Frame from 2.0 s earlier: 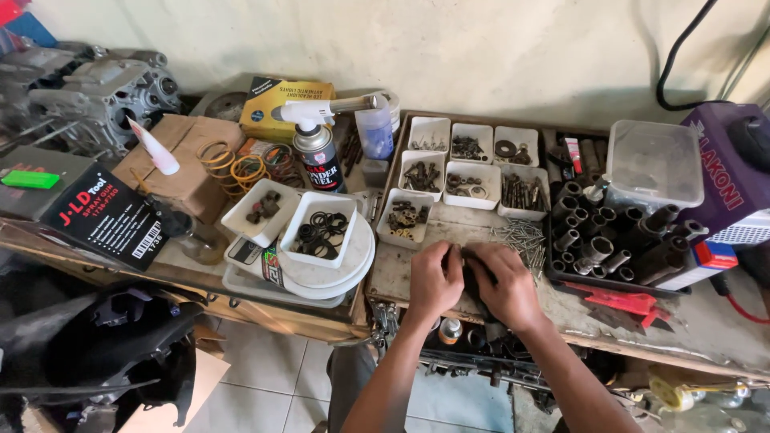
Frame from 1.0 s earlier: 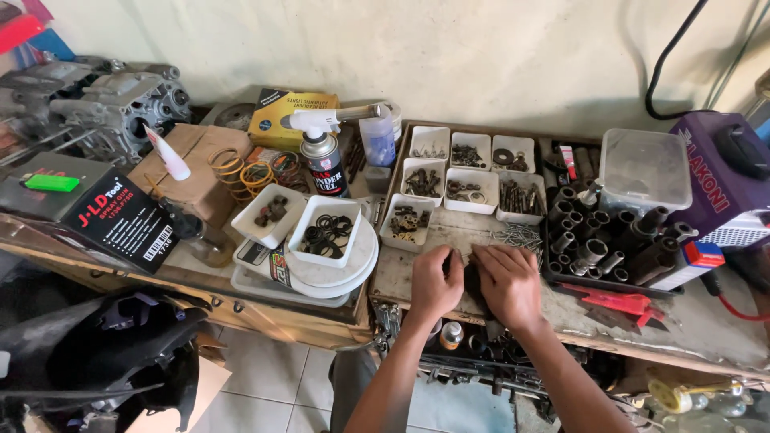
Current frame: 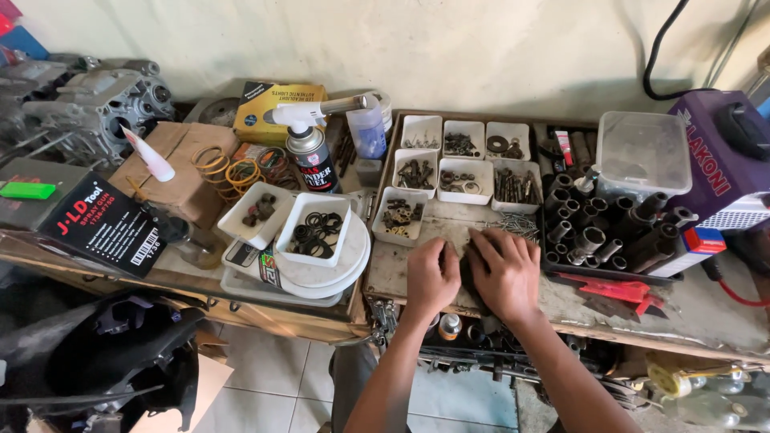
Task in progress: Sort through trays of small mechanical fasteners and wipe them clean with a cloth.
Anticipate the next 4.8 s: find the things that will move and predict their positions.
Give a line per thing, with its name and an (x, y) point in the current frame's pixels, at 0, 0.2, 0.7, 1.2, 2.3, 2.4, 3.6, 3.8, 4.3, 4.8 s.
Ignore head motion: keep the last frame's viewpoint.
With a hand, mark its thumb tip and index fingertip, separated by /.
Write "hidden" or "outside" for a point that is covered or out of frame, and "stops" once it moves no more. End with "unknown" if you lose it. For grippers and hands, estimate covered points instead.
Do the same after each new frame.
dark grey cloth rag: (467, 277) (469, 282) (476, 286) (480, 281) (482, 267) (483, 267) (478, 276) stops
left hand: (450, 244)/(451, 265) (455, 244)/(454, 265) (472, 249)/(474, 241) (467, 248)/(466, 250) (461, 253)/(464, 260) (463, 251)/(464, 259) (467, 248)/(461, 257) (467, 247)/(461, 258) (464, 246)/(461, 260) (453, 239)/(459, 245)
right hand: (471, 248)/(470, 234) (467, 255)/(464, 244) (469, 258)/(471, 251) (483, 259)/(489, 250) (497, 242)/(494, 232) (496, 240)/(494, 232) (481, 244)/(475, 242) (482, 244)/(476, 242) (479, 246)/(475, 243) (471, 249)/(469, 241)

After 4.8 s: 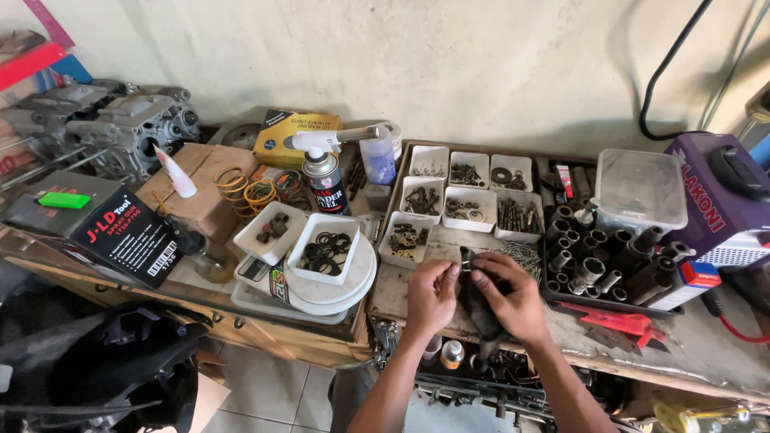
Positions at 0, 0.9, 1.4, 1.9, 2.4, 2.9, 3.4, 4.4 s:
left hand: (456, 264)/(462, 270) (466, 274)/(476, 279) (465, 276)/(473, 282) (461, 274)/(466, 281) (466, 283)/(469, 286) (465, 283)/(465, 284) (462, 270)/(455, 292) (463, 274)/(463, 277)
right hand: (473, 274)/(472, 266) (484, 271)/(480, 270) (482, 271)/(480, 270) (490, 270)/(495, 254) (479, 277)/(477, 275) (478, 275)/(475, 275) (470, 291)/(468, 270) (481, 277)/(479, 274)

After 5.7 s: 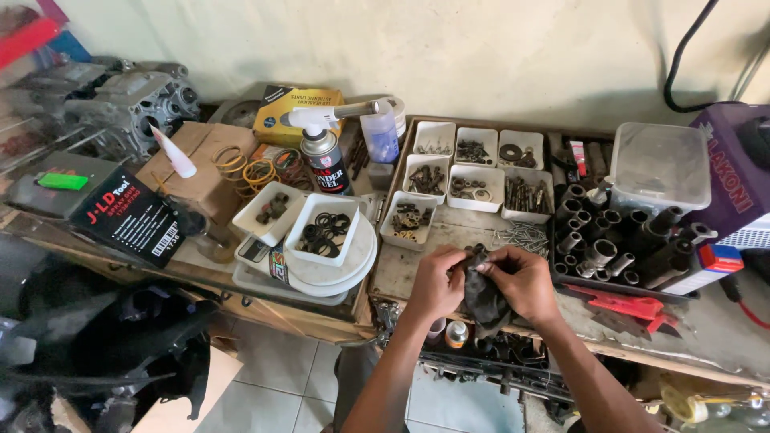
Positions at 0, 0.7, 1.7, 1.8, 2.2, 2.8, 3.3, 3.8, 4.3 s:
dark grey cloth rag: (484, 292) (488, 283) (481, 290) (480, 289) (481, 287) (478, 276) (485, 277) (484, 278) (481, 283)
small silver metal fastener: hidden (467, 249) (455, 228) (459, 197) hidden hidden hidden hidden hidden
left hand: (461, 267)/(476, 260) (462, 252)/(467, 253) (461, 234)/(460, 231) (465, 202)/(464, 198) (441, 136)/(437, 131) (441, 133)/(437, 132) (442, 136)/(438, 133) (540, 227)/(539, 223) (506, 232)/(515, 227)
right hand: (482, 269)/(485, 263) (496, 250)/(493, 246) (486, 257)/(485, 252) (485, 256)/(484, 253) (488, 258)/(486, 258) (486, 252)/(484, 254) (490, 249)/(489, 251) (488, 286)/(497, 291) (485, 292)/(494, 295)

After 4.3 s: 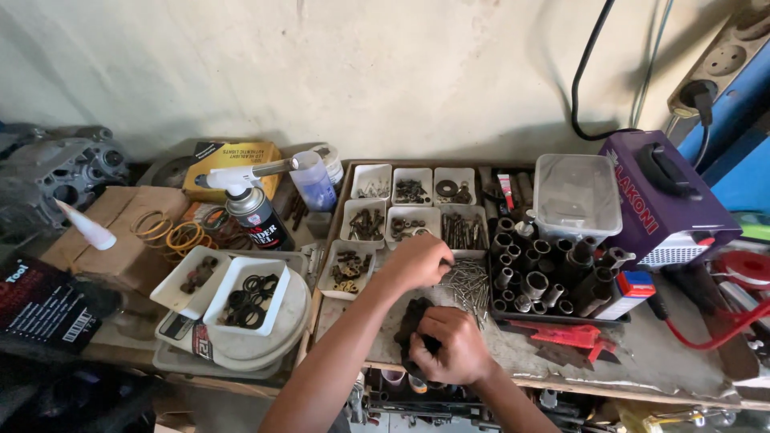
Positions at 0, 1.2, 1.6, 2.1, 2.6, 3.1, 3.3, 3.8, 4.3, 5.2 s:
dark grey cloth rag: (413, 332) (410, 333) (409, 334) (408, 334) (418, 344) (416, 344) (417, 346) (417, 342) (421, 340) (428, 341)
small silver metal fastener: hidden hidden (483, 316) (448, 304) (412, 292) hidden hidden hidden (417, 294) hidden
left hand: (441, 270)/(450, 263) (469, 315)/(480, 315) (473, 318)/(480, 317) (459, 290)/(467, 287) (400, 300)/(405, 296) (391, 304)/(392, 299) (385, 309)/(395, 295) (405, 300)/(408, 293) (411, 302)/(417, 294) (421, 310)/(427, 300)
right hand: (417, 341)/(426, 343) (416, 346)/(420, 347) (415, 347)/(421, 349) (414, 347)/(420, 349) (419, 305)/(422, 288) (423, 304)/(425, 297) (423, 307)/(419, 295) (419, 307)/(416, 298) (423, 301)/(424, 295) (432, 293)/(432, 286)

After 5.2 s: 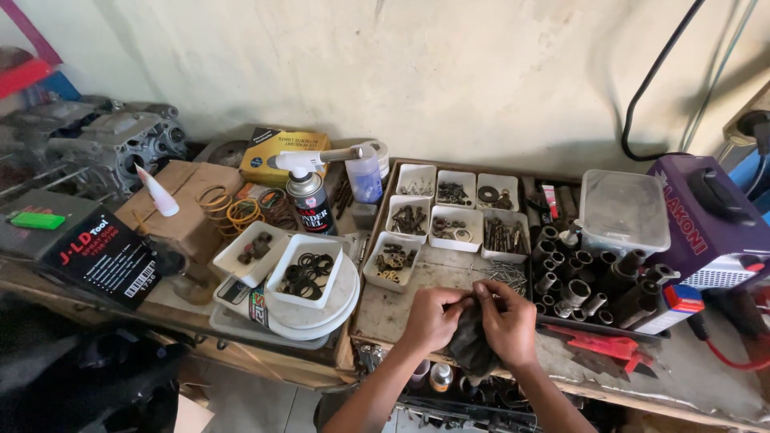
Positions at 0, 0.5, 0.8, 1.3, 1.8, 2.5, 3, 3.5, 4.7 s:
dark grey cloth rag: (472, 338) (465, 334) (472, 323) (458, 303) (462, 310) stops
small silver metal fastener: hidden hidden (444, 271) (446, 274) (449, 277) (456, 286) (455, 286) (449, 282) hidden
left hand: (468, 306)/(474, 297) (449, 290)/(454, 283) (444, 283)/(449, 275) (446, 293)/(453, 289) (449, 287)/(453, 289) (456, 297)/(462, 302) (454, 296)/(462, 301) (449, 293)/(458, 297) (457, 292)/(464, 307)
right hand: (480, 291)/(479, 285) (468, 304)/(478, 293) (483, 306)/(491, 295) (474, 291)/(473, 275) (482, 286)/(483, 274) (464, 293)/(461, 287) (465, 293)/(461, 287) (479, 292)/(476, 270) (471, 296)/(465, 288)

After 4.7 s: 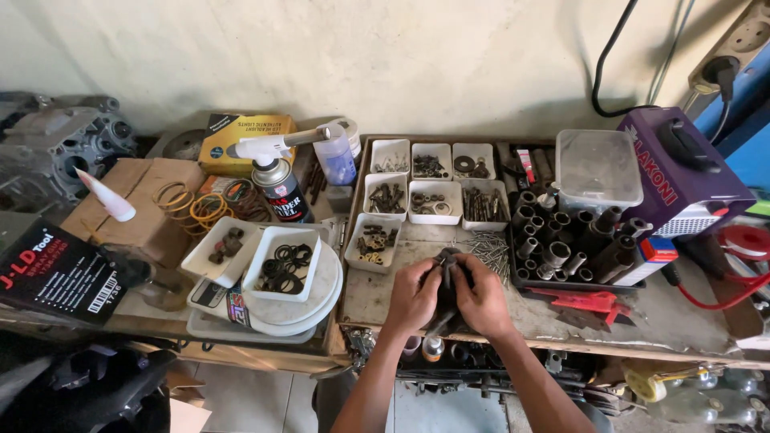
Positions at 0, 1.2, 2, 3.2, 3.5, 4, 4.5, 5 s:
right hand: (454, 271)/(446, 263) (461, 261)/(452, 268) (451, 259)/(449, 279) (446, 275)/(441, 274) (448, 271)/(444, 271) (470, 258)/(459, 267) (446, 270)/(442, 272) (451, 265)/(446, 266)

